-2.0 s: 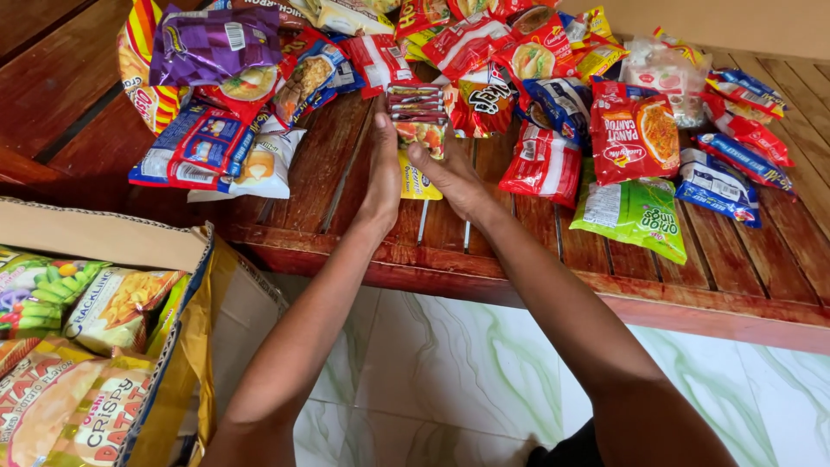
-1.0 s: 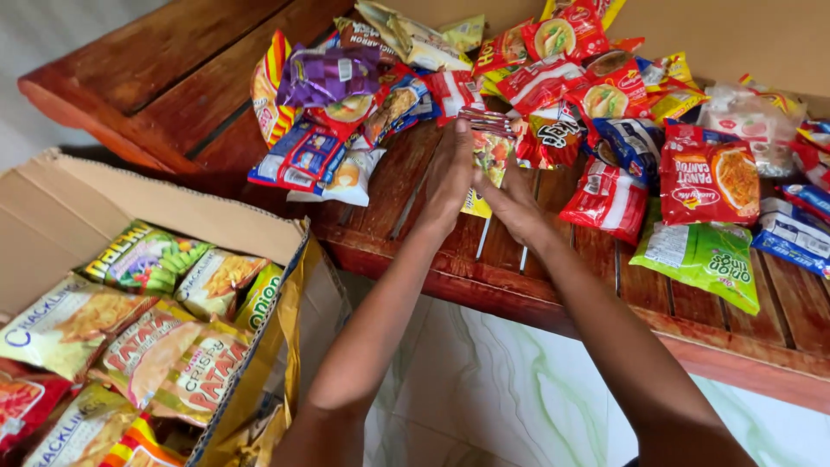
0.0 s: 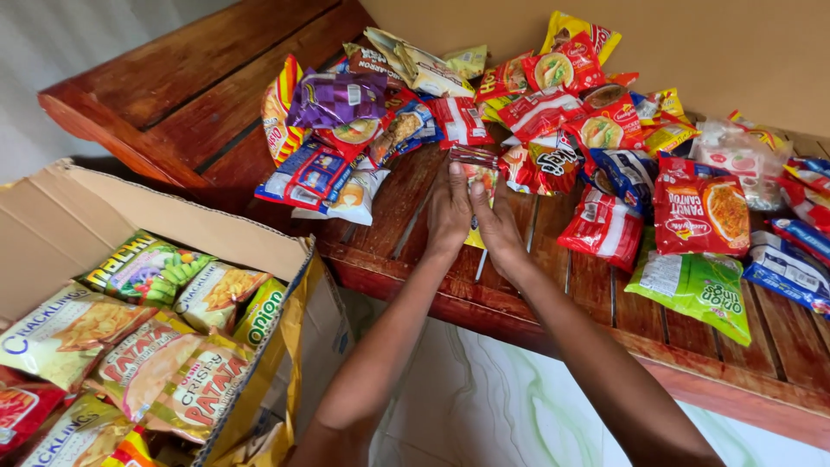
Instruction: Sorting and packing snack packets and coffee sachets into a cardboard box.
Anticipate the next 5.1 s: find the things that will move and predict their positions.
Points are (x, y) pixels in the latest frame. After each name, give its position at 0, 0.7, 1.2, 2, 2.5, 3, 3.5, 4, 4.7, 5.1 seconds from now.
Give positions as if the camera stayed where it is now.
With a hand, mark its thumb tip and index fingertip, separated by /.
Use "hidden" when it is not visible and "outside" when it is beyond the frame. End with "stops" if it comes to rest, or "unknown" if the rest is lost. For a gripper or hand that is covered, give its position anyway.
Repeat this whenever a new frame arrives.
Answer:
stack of small yellow seasoning sachets: (475, 188) (444, 84) (263, 142) (193, 263) (223, 275) (248, 283) (287, 308) (273, 319) (283, 302) (270, 310)
left hand: (456, 162)/(460, 150) (448, 24)/(417, 52) (247, 70)/(270, 86) (181, 229)/(240, 257) (229, 237)/(271, 267) (262, 243)/(287, 258) (326, 288)/(321, 297) (301, 292)/(316, 299) (317, 319)/(317, 291) (303, 302)/(301, 272)
right hand: (474, 186)/(500, 174) (463, 62)/(421, 55) (249, 84)/(233, 95) (181, 239)/(203, 250) (215, 257)/(247, 276) (242, 268)/(292, 282) (282, 283)/(314, 265) (299, 303)/(316, 282) (314, 291)/(323, 284) (295, 299)/(303, 295)

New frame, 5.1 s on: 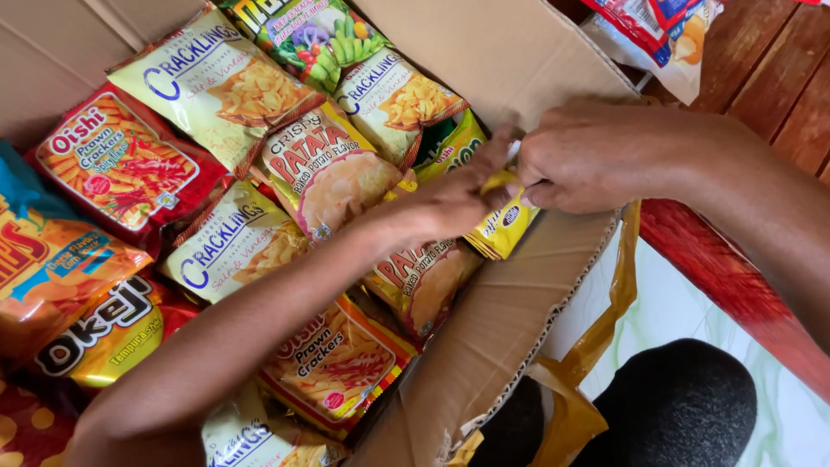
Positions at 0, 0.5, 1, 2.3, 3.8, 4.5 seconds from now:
stack of small yellow seasoning sachets: (506, 214) (500, 208) (554, 226) hidden hidden hidden
left hand: (522, 194)/(515, 132) (466, 260)/(506, 173) (550, 112)/outside outside outside outside
right hand: (536, 203)/(540, 195) (511, 193)/(532, 184) (606, 55)/outside outside outside outside

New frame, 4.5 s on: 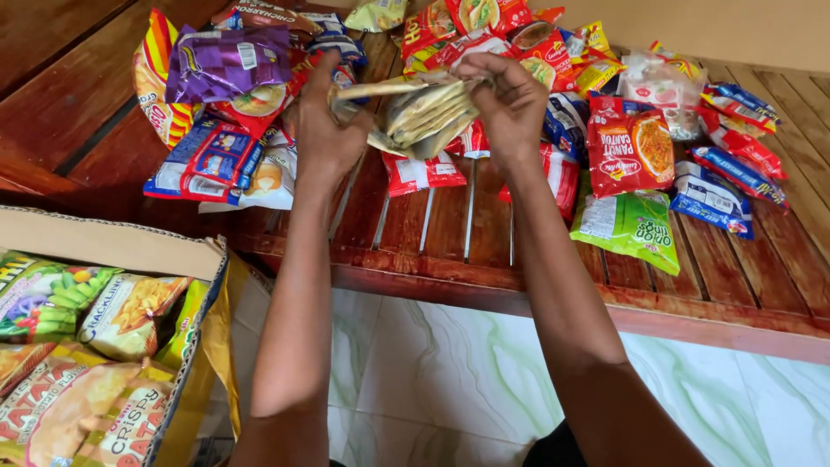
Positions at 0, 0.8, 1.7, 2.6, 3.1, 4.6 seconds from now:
strip of cream Kopiko coffee sachets: (418, 114) (428, 118) (440, 128) (447, 135) (438, 146) (460, 165)
left hand: (359, 106)/(333, 50) (379, 118)/(384, 97) (358, 98)/(355, 47) (399, 181)/(397, 164) (390, 171)/(376, 158) (433, 141)/(426, 135)
right hand: (470, 78)/(470, 60) (448, 162)/(452, 110) (532, 75)/(554, 49) (502, 120)/(495, 110) (488, 128)/(480, 58) (468, 138)/(471, 135)

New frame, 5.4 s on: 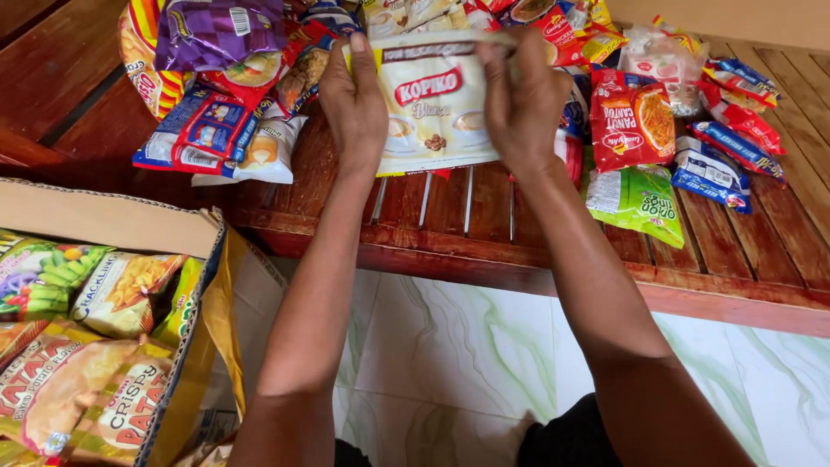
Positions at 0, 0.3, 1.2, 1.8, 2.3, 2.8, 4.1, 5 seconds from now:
strip of cream Kopiko coffee sachets: (434, 104) (456, 129) (439, 114) (444, 110) (438, 113) (439, 105) (435, 104) (437, 123)
left hand: (360, 38)/(384, 56) (412, 53)/(422, 81) (410, 113)/(417, 74) (426, 109)/(429, 89) (425, 109)/(426, 94) (414, 83)/(395, 76) (402, 124)/(374, 99) (404, 124)/(394, 79)
right hand: (482, 45)/(498, 47) (489, 68)/(494, 33) (469, 136)/(468, 110) (472, 106)/(475, 89) (469, 101)/(468, 89) (497, 84)/(507, 91) (474, 113)/(489, 84) (481, 100)/(484, 74)

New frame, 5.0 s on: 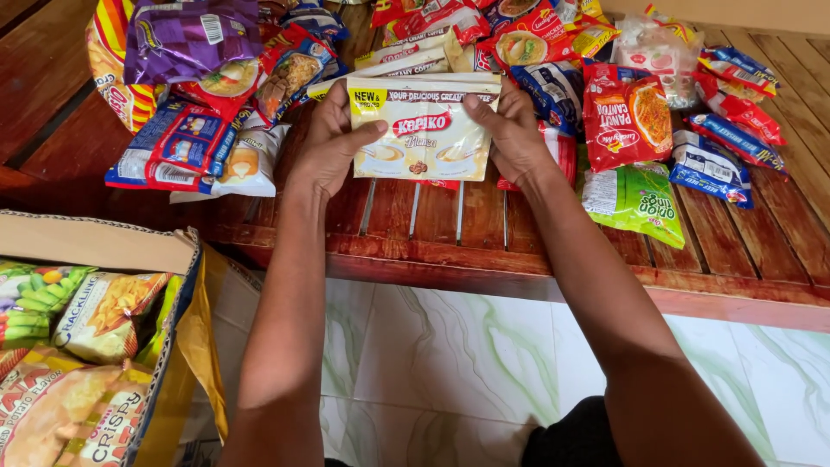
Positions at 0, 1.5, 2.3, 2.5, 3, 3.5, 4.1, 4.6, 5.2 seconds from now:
strip of cream Kopiko coffee sachets: (421, 125) (419, 136) (359, 86) (354, 87) (375, 129) (377, 125) (371, 132) (386, 132) (395, 130)
red and white noodle packet: (438, 184) (438, 184) (438, 184) (415, 150) (479, 132) (500, 121) stops
left hand: (388, 127)/(376, 81) (368, 98)/(370, 94) (293, 66)/(295, 67) (287, 65)/(285, 59) (327, 94)/(329, 88) (325, 94)/(301, 84) (322, 100)/(318, 101) (362, 105)/(351, 47) (379, 102)/(380, 75)
right hand: (464, 99)/(468, 73) outside (418, 180)/(434, 112) (432, 183)/(421, 127) (483, 139)/(492, 82) (419, 111)/(418, 94) (408, 119)/(408, 92) (413, 109)/(411, 96) (420, 92)/(411, 86)

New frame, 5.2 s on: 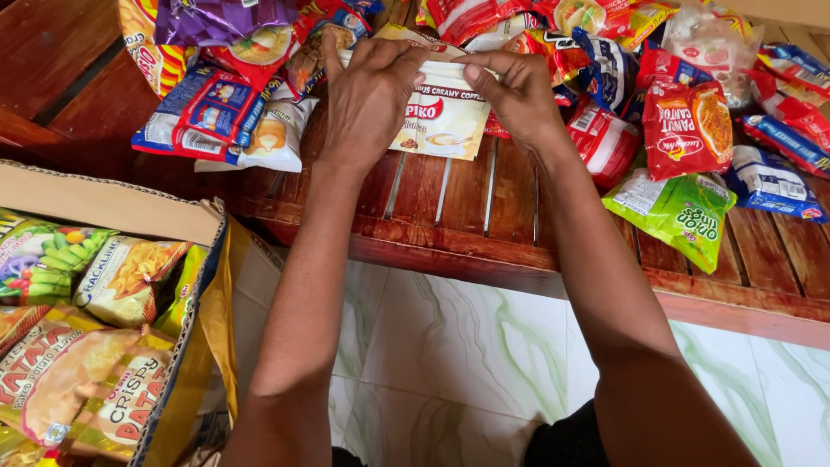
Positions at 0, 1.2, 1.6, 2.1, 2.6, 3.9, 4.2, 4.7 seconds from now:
left hand: (421, 79)/(424, 50) (386, 93)/(362, 78) (386, 92)/(361, 110) (389, 100)/(373, 85) (383, 96)/(372, 82) (349, 50)/(360, 78) (368, 80)/(346, 63) (401, 118)/(394, 61)
right hand: (465, 71)/(455, 64) (454, 87)/(464, 83) (454, 91)/(479, 95) (457, 95)/(477, 73) (460, 109)/(468, 77) (461, 119)/(455, 91) (464, 115)/(461, 82) (474, 100)/(480, 62)

